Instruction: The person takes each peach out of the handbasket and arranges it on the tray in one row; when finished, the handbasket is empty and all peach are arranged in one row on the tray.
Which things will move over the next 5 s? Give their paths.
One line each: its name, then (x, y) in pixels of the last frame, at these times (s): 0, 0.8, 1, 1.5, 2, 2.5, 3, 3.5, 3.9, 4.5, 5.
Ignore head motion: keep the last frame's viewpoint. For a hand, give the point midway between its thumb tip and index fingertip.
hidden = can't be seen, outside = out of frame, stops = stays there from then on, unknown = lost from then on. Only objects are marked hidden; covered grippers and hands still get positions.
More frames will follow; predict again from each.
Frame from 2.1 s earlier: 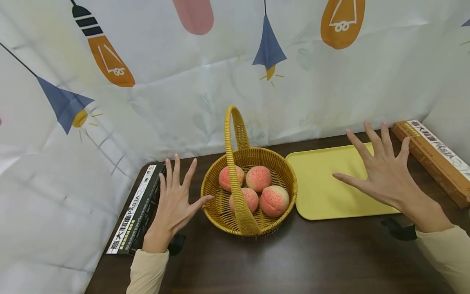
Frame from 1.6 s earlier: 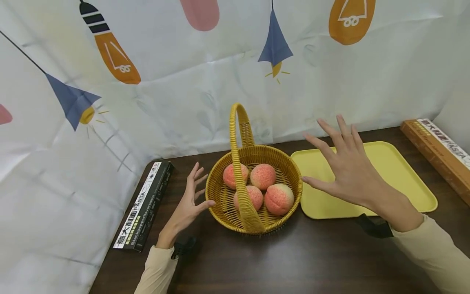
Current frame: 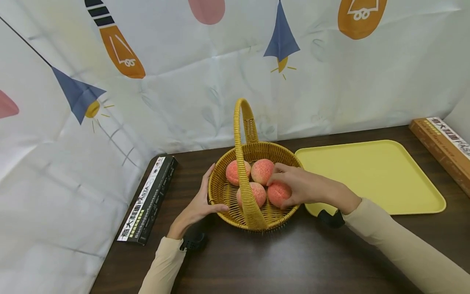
pink peach: (281, 194) (298, 172) (315, 162) (326, 168) (323, 169) (319, 171) stops
pink peach: (251, 196) (251, 196) (251, 196) (251, 196) (251, 196) (251, 196) (251, 196) (251, 196) (251, 196) (251, 196) (246, 210)
right hand: (268, 199) (287, 178) (304, 168) (316, 171) (313, 173) (308, 175) (307, 174) (300, 166) (256, 191) (236, 214) (228, 217)

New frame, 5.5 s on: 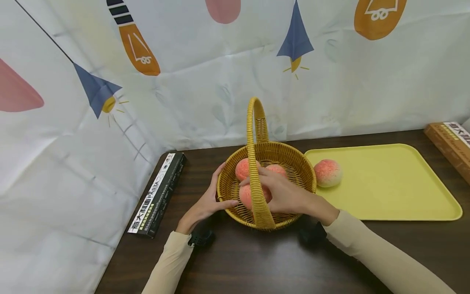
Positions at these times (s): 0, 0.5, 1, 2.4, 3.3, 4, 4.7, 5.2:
pink peach: (254, 195) (321, 151) (373, 157) (362, 172) stops
pink peach: (275, 175) (275, 175) (275, 175) (275, 175) (275, 175) (275, 175) (273, 179) (272, 184)
right hand: (239, 201) (308, 156) (362, 158) (352, 172) (343, 156) (265, 167) (259, 182) (258, 189)

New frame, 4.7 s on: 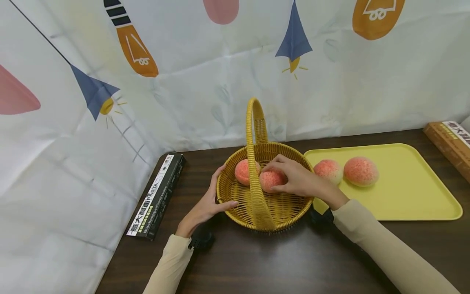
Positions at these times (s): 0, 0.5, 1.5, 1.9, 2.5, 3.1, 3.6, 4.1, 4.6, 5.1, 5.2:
pink peach: (272, 180) (272, 185) (366, 144) (399, 160) (395, 170) (394, 171) (397, 173) (405, 182) (400, 175) (395, 171) (392, 170)
right hand: (259, 183) (258, 190) (359, 147) (392, 160) (385, 170) (385, 171) (386, 173) (392, 179) (390, 173) (384, 169) (384, 169)

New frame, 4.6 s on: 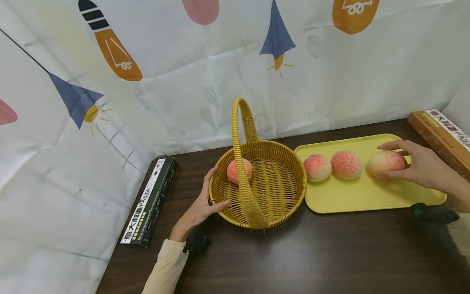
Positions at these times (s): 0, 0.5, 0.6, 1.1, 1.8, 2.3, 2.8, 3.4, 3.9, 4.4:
pink peach: (387, 165) (381, 161) stops
pink peach: (239, 171) (239, 171) (239, 171) (239, 171) (239, 171) (239, 171) (239, 171) (239, 181) (243, 184) (246, 184)
right hand: (378, 164) (372, 160) (372, 160) (369, 162) (349, 147) (253, 134) (229, 164) (227, 185) (231, 191) (236, 195)

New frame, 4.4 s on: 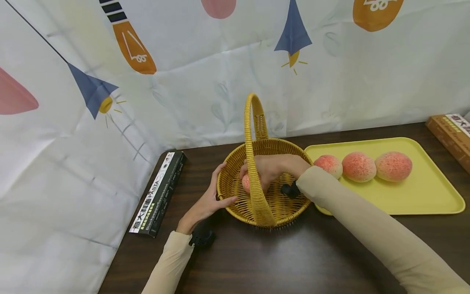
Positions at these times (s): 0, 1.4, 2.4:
pink peach: (254, 181) (449, 132) (432, 165)
right hand: (243, 192) (446, 122) (420, 160)

